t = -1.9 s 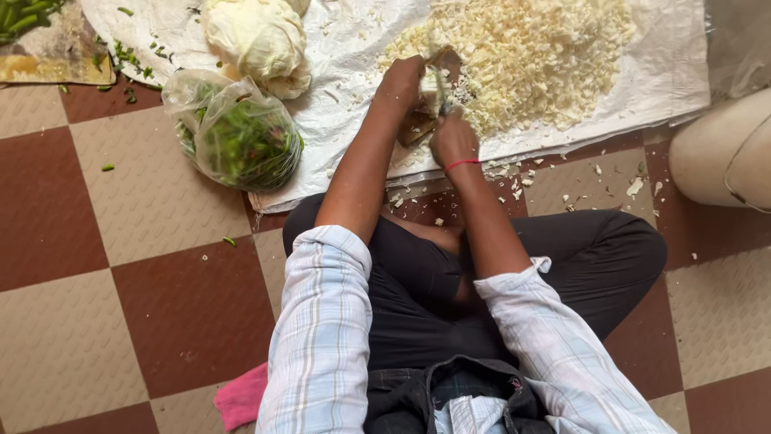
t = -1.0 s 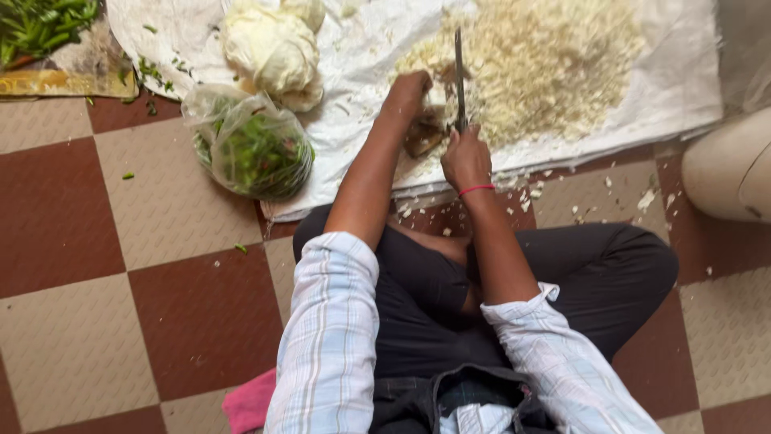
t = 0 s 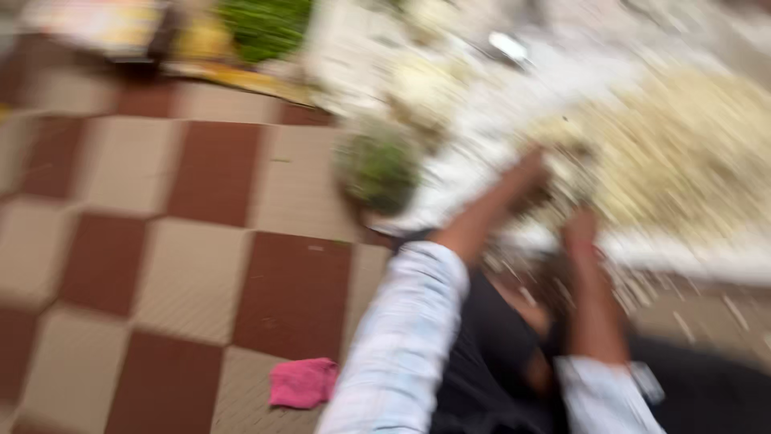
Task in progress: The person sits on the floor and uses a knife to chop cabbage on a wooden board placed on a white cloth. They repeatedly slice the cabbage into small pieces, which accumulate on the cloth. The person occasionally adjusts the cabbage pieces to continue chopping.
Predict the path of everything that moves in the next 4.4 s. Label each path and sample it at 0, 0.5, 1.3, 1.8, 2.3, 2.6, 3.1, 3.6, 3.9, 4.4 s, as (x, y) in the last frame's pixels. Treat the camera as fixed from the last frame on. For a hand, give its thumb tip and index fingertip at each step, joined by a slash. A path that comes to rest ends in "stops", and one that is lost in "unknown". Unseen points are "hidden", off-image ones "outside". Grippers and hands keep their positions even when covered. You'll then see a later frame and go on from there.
long dark kitchen knife: (587, 183) (611, 154) (604, 155) (605, 153) (620, 164) (600, 173) (582, 160) (592, 173) (574, 167) (586, 159)
small cabbage wedge: (559, 171) (579, 157) (581, 169) (577, 162) (573, 165) (570, 161) (567, 157) (567, 155) stops
left hand: (574, 186)/(576, 150) (583, 173)/(584, 148) (565, 178)/(573, 167) (568, 175)/(576, 154) (574, 172)/(570, 147) (564, 171)/(564, 157) (557, 167)/(556, 154) (562, 169)/(558, 154) (562, 163)/(560, 150) (564, 159)/(566, 151)
right hand: (570, 211)/(577, 203) (586, 186)/(614, 195) (580, 187)/(602, 195) (581, 185)/(601, 194) (590, 201)/(595, 213) (575, 205)/(594, 212) (566, 200)/(581, 206) (573, 203)/(580, 210) (561, 202)/(578, 199) (575, 191)/(583, 201)

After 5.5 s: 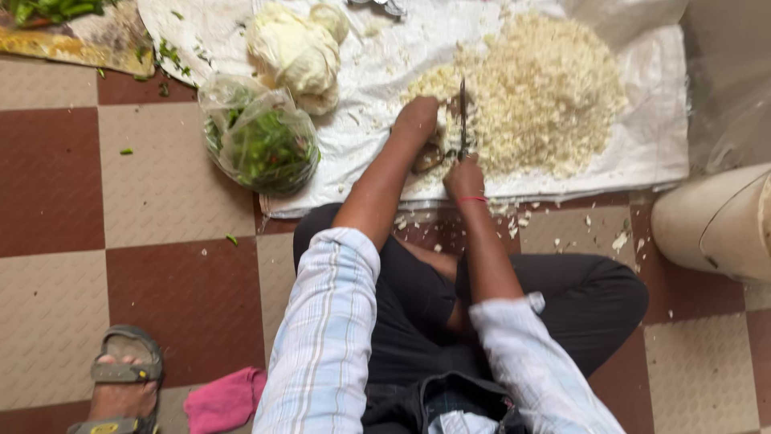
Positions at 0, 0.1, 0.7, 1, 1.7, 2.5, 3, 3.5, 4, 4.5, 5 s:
long dark kitchen knife: (463, 123) (461, 122) (482, 128) (480, 124) (469, 133) (442, 122) (451, 125) (448, 124) (447, 117) (446, 115) (451, 108)
left hand: (436, 112)/(437, 109) (439, 113)/(442, 103) (437, 138)/(434, 117) (434, 104)/(433, 102) (439, 104)/(438, 104) (435, 124)/(438, 116) (444, 119)/(445, 104) (439, 137)/(447, 100) (435, 134)/(442, 106) stops
right hand: (460, 149)/(477, 149) (459, 150)/(474, 151) (472, 151)/(492, 151) (470, 152)/(486, 156) (456, 164)/(471, 166) (437, 153)/(449, 156) (440, 160)/(459, 159) (436, 157)/(454, 154) (436, 152)/(452, 155) (436, 151)/(452, 152) (433, 142)/(448, 149)

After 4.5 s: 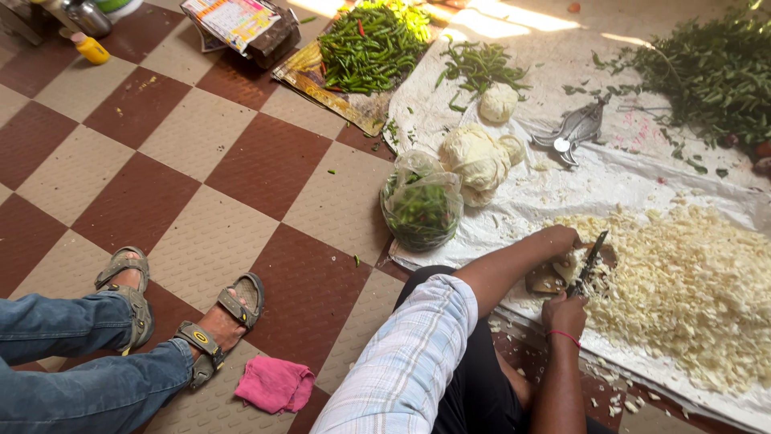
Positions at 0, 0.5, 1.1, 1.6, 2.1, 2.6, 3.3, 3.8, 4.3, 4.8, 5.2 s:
long dark kitchen knife: (587, 266) (595, 262) (579, 263) (578, 259) (582, 288) (574, 280) (578, 281) (570, 290) (599, 270) (579, 271) (575, 276)
left hand: (570, 272)/(587, 250) (572, 270)/(590, 247) (572, 273)/(587, 251) (575, 266)/(584, 247) (568, 260)/(570, 257) (576, 257)/(575, 255) (721, 225)/(733, 144) (675, 244)/(670, 222) (563, 281)/(569, 254) (564, 274)/(565, 266) (566, 266)/(572, 261)
right hand: (562, 292)/(579, 302) (563, 282)/(575, 297) (554, 284)/(580, 299) (546, 276)/(569, 292) (561, 310)/(587, 320) (548, 305)/(569, 317) (554, 299)/(566, 309) (549, 307)/(561, 315) (574, 303)/(582, 311) (559, 308)/(573, 316) (562, 304)/(581, 311)

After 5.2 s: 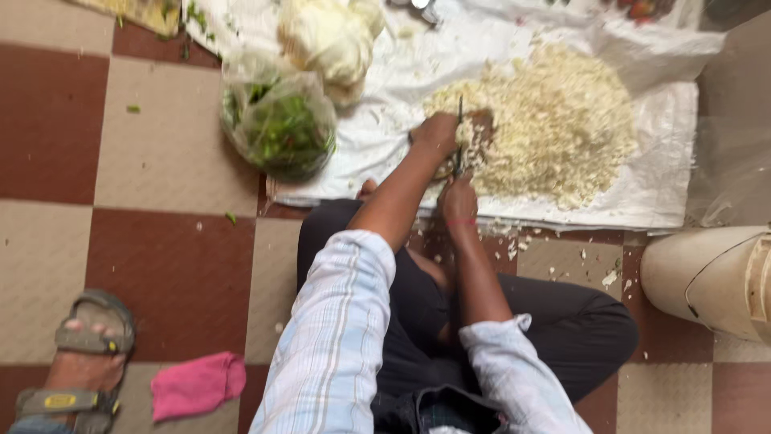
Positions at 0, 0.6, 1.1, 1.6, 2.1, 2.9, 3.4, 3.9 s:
long dark kitchen knife: (459, 142) (482, 123) (476, 124) (468, 131) (464, 138) (462, 140) (487, 130) (491, 130)
right hand: (453, 174)/(469, 174) (466, 167)/(477, 169) (463, 163)/(473, 168) (463, 164)/(476, 164) (457, 169)/(476, 166) (452, 173)/(470, 173) (466, 169)/(487, 167) (477, 168)/(492, 169)

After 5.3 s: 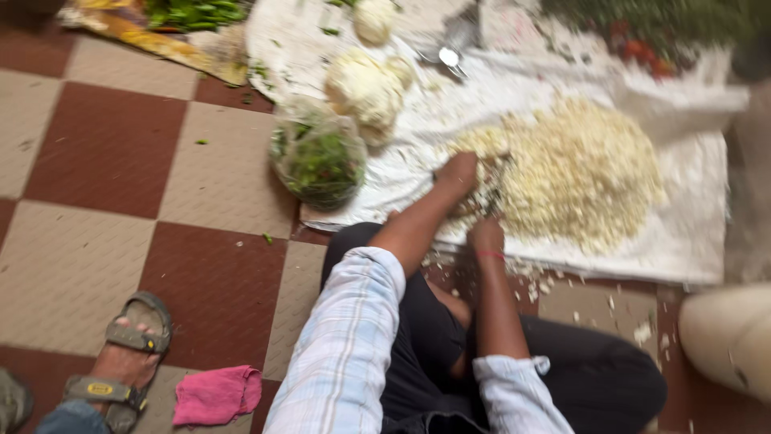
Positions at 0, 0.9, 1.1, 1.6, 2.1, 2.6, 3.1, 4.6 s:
long dark kitchen knife: (495, 195) (541, 188) (554, 186) (508, 163) (547, 179) (532, 181) (524, 184) (496, 184)
left hand: (475, 176)/(474, 168) (474, 191)/(471, 176) (476, 187)/(478, 162) (515, 153)/(517, 155) (481, 144)/(473, 118) (474, 194)/(476, 165) (479, 193)/(491, 166) (479, 189)/(484, 183)
right hand: (477, 216)/(509, 208) (527, 219)/(541, 222) (534, 209)/(541, 215) (503, 201)/(500, 210) (533, 213)/(535, 220) (523, 217)/(526, 227) (517, 216)/(519, 227) (484, 213)/(506, 211)

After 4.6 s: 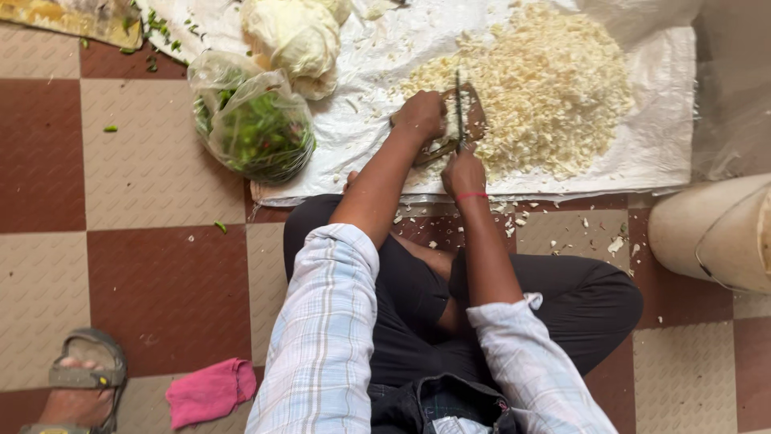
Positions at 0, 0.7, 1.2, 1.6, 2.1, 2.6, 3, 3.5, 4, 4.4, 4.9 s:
left hand: (442, 125)/(446, 117) (440, 109)/(445, 109) (441, 108)/(446, 103) (438, 117)/(449, 107) (436, 104)/(439, 105) (439, 107)/(439, 102) (437, 110)/(438, 105) (445, 101)/(443, 98) (433, 118)/(433, 110) (430, 118)/(430, 108) (427, 121)/(428, 93)
right hand: (451, 150)/(474, 144) (464, 145)/(483, 142) (445, 163)/(466, 157) (456, 159)/(468, 161) (443, 164)/(466, 150) (444, 160)/(467, 154) (450, 153)/(468, 150) (456, 158)/(476, 155) (440, 157)/(461, 153) (445, 154)/(467, 150) (446, 155)/(464, 156)

